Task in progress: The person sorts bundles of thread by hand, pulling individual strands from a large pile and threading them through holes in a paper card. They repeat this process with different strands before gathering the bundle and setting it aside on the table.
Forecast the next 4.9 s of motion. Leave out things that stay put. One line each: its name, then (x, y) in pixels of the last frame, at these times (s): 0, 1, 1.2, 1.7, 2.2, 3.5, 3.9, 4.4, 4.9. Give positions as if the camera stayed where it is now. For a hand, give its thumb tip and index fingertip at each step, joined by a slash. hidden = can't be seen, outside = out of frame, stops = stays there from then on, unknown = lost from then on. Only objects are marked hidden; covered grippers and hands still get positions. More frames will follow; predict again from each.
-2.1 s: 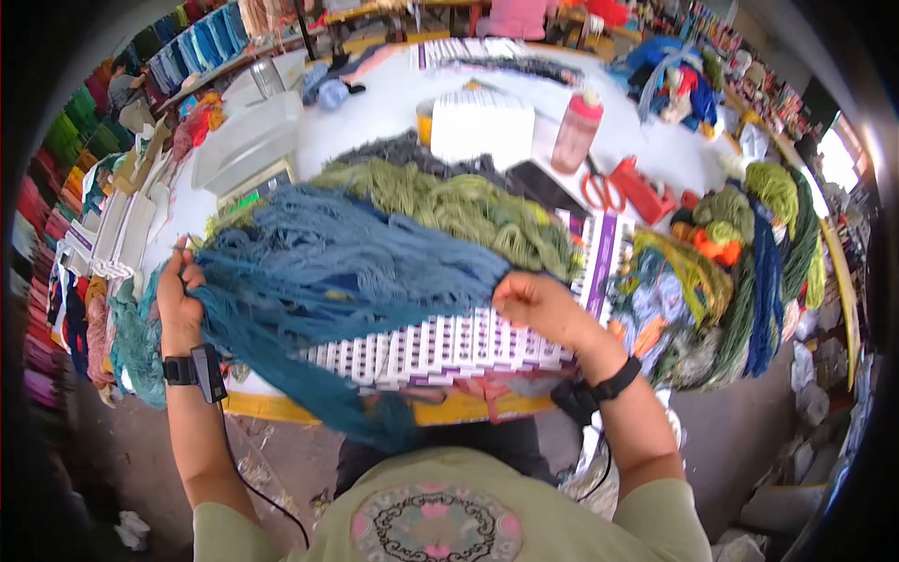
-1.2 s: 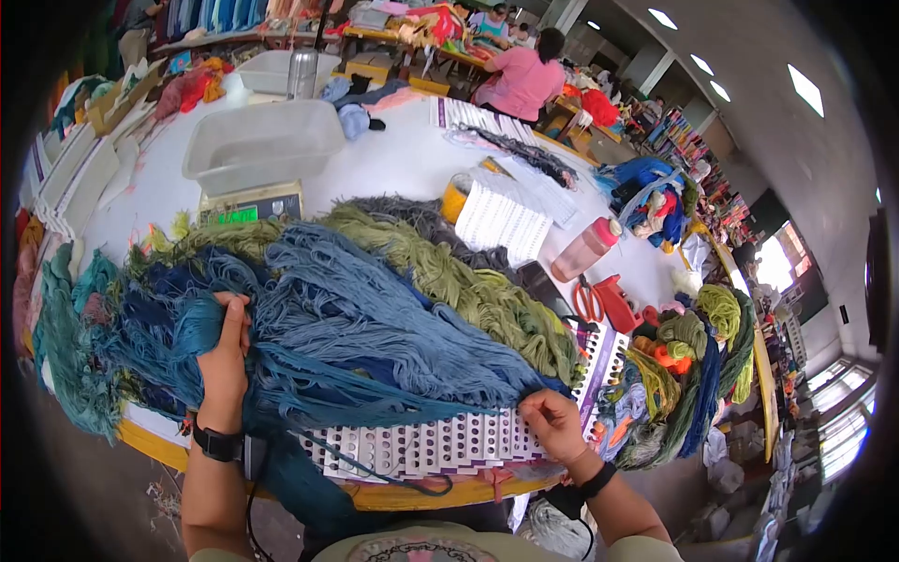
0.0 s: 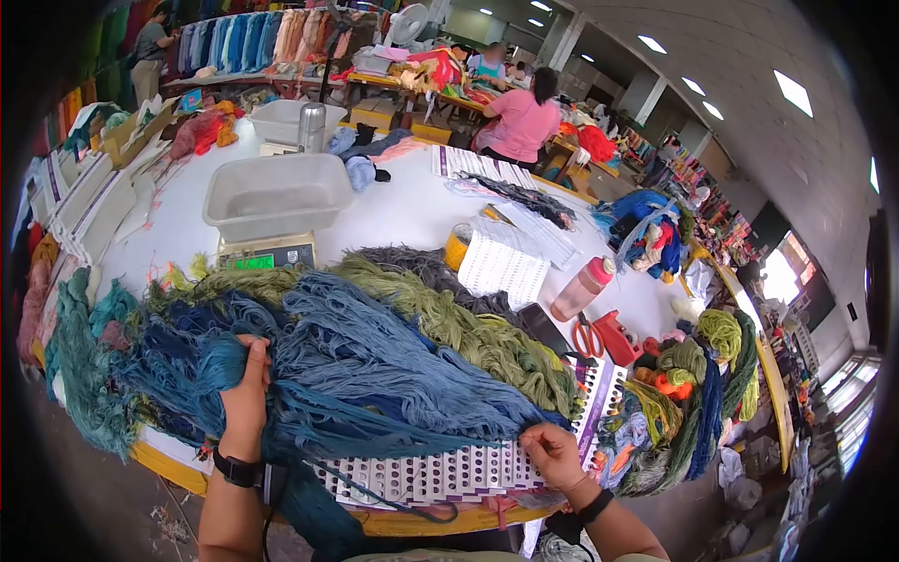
teal thread bundle: (274, 443) (280, 453) (278, 447) (283, 461) (277, 467) (487, 478) (483, 474) (296, 477) (456, 435)
teal thread strand: hidden hidden hidden hidden hidden (512, 429) (520, 429) (538, 493) (532, 439)
left hand: (258, 342)/(261, 343) (258, 342)/(263, 346) (258, 342)/(263, 345) (253, 339)/(254, 340) (242, 354)/(248, 369) (520, 429)/(522, 415) (513, 429)/(520, 414) (206, 351)/(227, 335) (524, 443)/(515, 444)
right hand: (525, 442)/(525, 440) (526, 440)/(525, 441) (525, 441)/(525, 441) (526, 440)/(526, 441) (528, 442)/(528, 440) (517, 442)/(512, 442) (525, 436)/(517, 436) (685, 429)/(683, 431) (552, 437)/(549, 435)

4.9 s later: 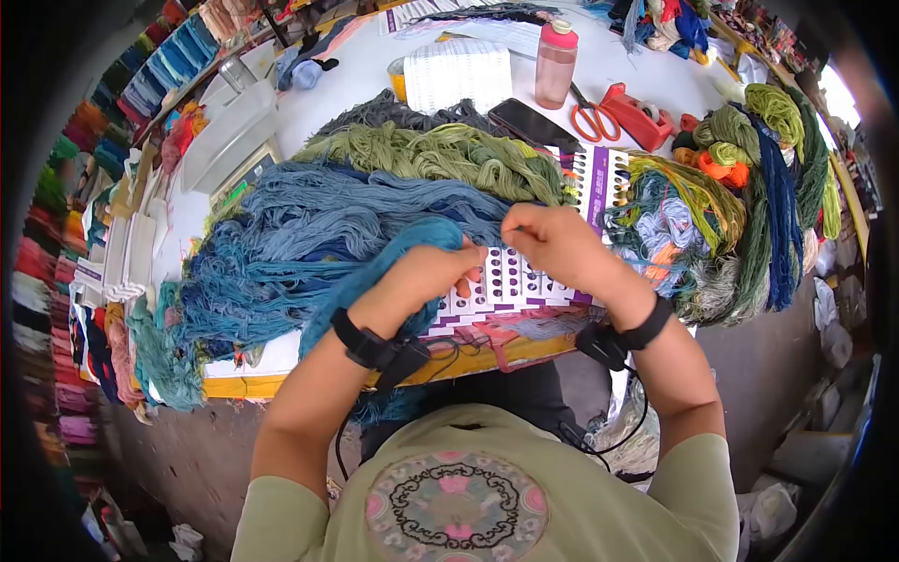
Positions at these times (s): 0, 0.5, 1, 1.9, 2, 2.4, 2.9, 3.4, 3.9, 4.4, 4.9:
teal thread bundle: (393, 260) (409, 254) (439, 283) (389, 319) (341, 321) (261, 338) (389, 317) (413, 311) (314, 330) (420, 252) (452, 246)
teal thread strand: (494, 246) (491, 237) (492, 244) (472, 250) (412, 240) (384, 251) hidden hidden hidden hidden hidden
teal thread strand: hidden hidden hidden hidden hidden hidden (411, 224) (437, 225) (535, 296) (522, 244) (519, 242)
left hand: (483, 253)/(484, 258) (493, 245)/(495, 260) (475, 238)/(486, 237) (409, 241)/(413, 259) (309, 219)/(306, 235) (249, 236)/(267, 243) (359, 208)/(435, 207) (415, 219)/(455, 206) (197, 242)/(215, 221) (501, 259)/(496, 268) (514, 248)/(512, 260)
right hand: (512, 239)/(512, 236) (505, 240)/(510, 233) (513, 250)/(515, 243) (509, 229)/(508, 225) (510, 230)/(508, 228) (509, 222)/(509, 213) (436, 247)/(432, 252) (455, 237)/(447, 244) (759, 255)/(755, 251) (534, 237)/(533, 235) (523, 241)/(532, 240)

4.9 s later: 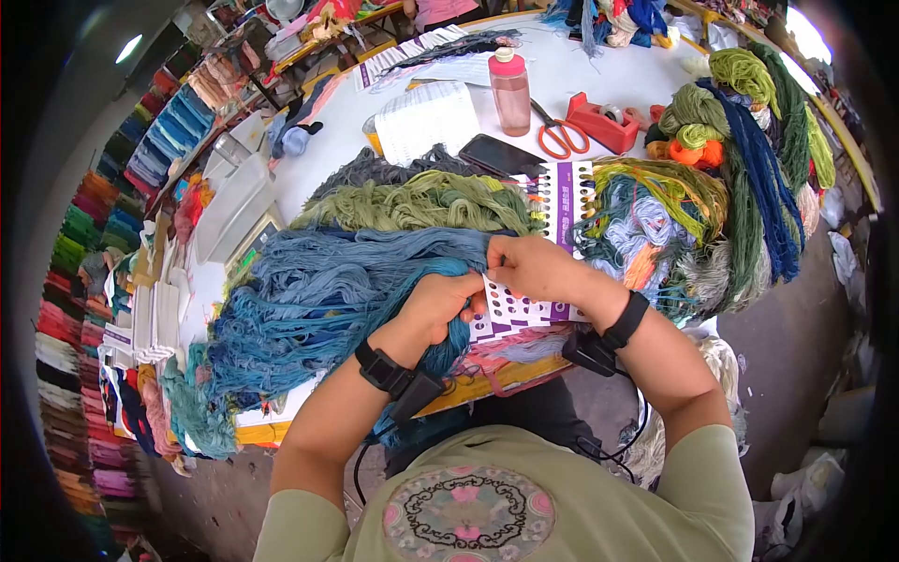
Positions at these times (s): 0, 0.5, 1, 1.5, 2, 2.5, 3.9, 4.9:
teal thread bundle: (428, 288) (431, 313) (346, 361) (385, 361) (401, 296) (424, 327) (410, 344) (428, 306)
teal thread strand: (485, 275) (486, 289) (401, 285) (436, 294) hidden hidden hidden hidden
left hand: (486, 281)/(486, 292) (479, 288)/(499, 299) (299, 282)/(292, 303) (416, 310)/(433, 313) (457, 276)/(460, 281) (456, 246)/(462, 247) (423, 257)/(427, 261) (469, 284)/(467, 272)
right hand: (493, 273)/(502, 270) (496, 288)/(503, 279) (495, 287)/(497, 276) (497, 290)/(493, 287) (500, 291)/(501, 284) stops

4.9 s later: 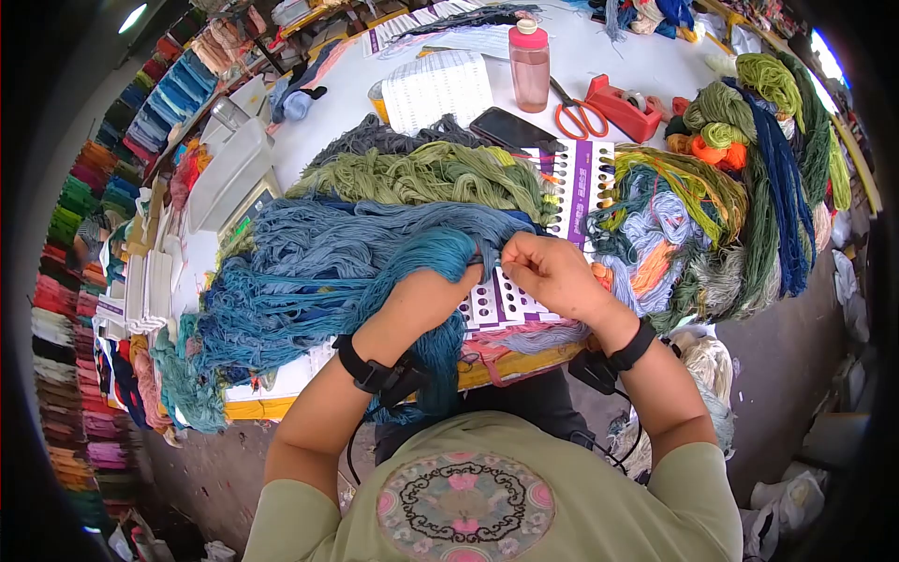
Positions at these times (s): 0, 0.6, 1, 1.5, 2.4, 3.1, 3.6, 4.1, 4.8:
teal thread bundle: (428, 288) (364, 334) (304, 344) (411, 335) (431, 340) (337, 351) (443, 263) (448, 262) (461, 274)
teal thread strand: hidden hidden hidden (431, 254) (455, 261) (520, 299) (516, 255) (513, 248) (530, 260)
left hand: (474, 267)/(473, 253) (376, 270)/(374, 270) (247, 244)/(272, 238) (379, 250)/(449, 230) (418, 255)/(464, 243) (217, 269)/(229, 254) (512, 269)/(507, 274) (514, 259)/(513, 268) (524, 270)/(525, 286)
right hand: (511, 272)/(515, 267) (513, 271)/(513, 266) (513, 252)/(512, 254) (441, 286)/(439, 277) (455, 285)/(451, 285) (788, 279)/(788, 288) (530, 247)/(531, 244) (524, 254)/(528, 249) (525, 251)/(521, 241)

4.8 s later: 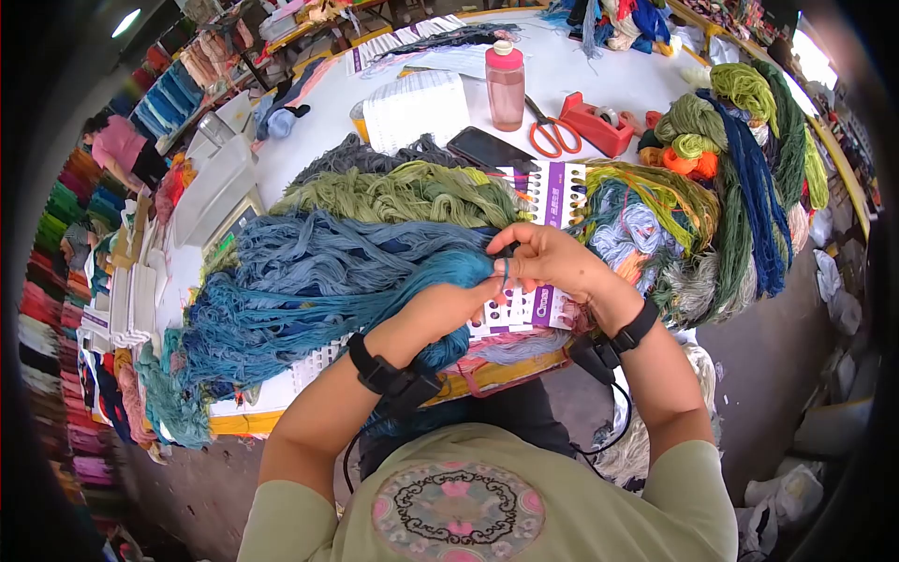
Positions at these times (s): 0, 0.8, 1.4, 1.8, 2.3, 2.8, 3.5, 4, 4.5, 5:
teal thread bundle: (438, 288) (327, 340) (389, 335) (398, 336) (394, 346) (352, 373) (453, 334) (435, 306) (449, 319) (443, 329)
teal thread strand: (504, 274) (419, 282) hidden hidden hidden hidden hidden hidden hidden hidden
teal thread strand: hidden hidden (398, 266) (409, 265) (452, 286) (522, 262) (511, 257) (503, 259) (504, 266) (492, 270)
left hand: (498, 283)/(500, 299) (285, 244)/(355, 236) (364, 252)/(419, 240) (378, 251)/(429, 237) (391, 253)/(421, 265) (305, 232)/(331, 209) (507, 263)/(507, 280) (480, 252)/(486, 262) (480, 256)/(485, 275) (472, 251)/(479, 258)
right hand: (498, 264)/(495, 256) (465, 263)/(468, 263) (423, 272)/(416, 277) (418, 278)/(413, 276) (469, 281)/(460, 280) (711, 224)/(706, 212) (520, 262)/(522, 254) (519, 271)/(521, 267) stops

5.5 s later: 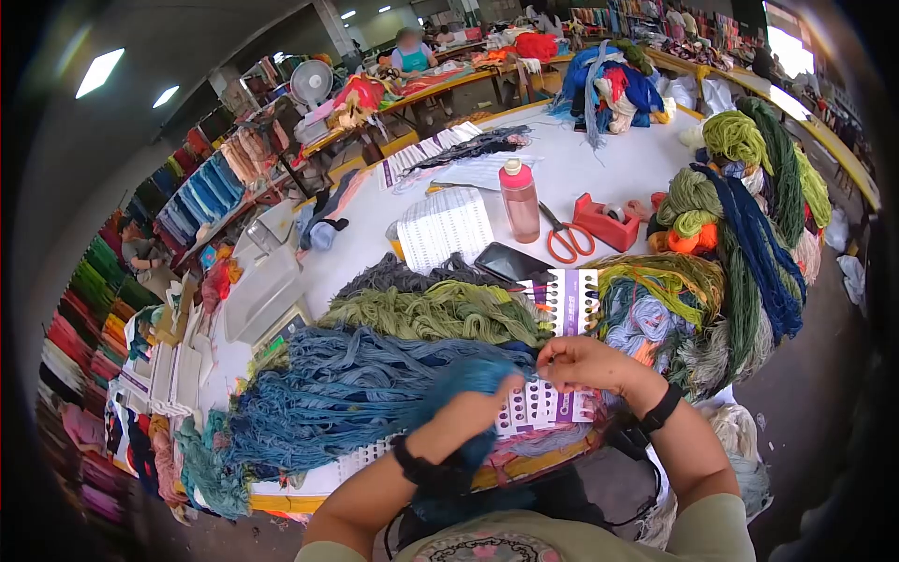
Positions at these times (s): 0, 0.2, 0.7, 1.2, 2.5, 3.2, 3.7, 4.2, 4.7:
teal thread bundle: (466, 421) (398, 432) (364, 447) (370, 445) (373, 447) (352, 462) (353, 478) (347, 417) (414, 406)
teal thread strand: (531, 377) (455, 369) (433, 365) (434, 366) (438, 369) (429, 382) (417, 398) hidden hidden
left hand: (513, 384)/(507, 399) (366, 351)/(354, 368) (310, 347)/(312, 352) (319, 351)/(322, 356) (328, 355)/(332, 361) (293, 379)/(307, 384) (279, 388)/(296, 402) (388, 388)/(372, 350) (461, 396)/(464, 365)
right hand: (542, 376)/(540, 371) (539, 373)/(542, 372) (539, 373)/(542, 373) (540, 372)/(542, 373) (540, 371)/(543, 373) (540, 371)/(542, 371) (535, 370)/(540, 362) (448, 382)/(432, 317) (502, 374)/(498, 334)

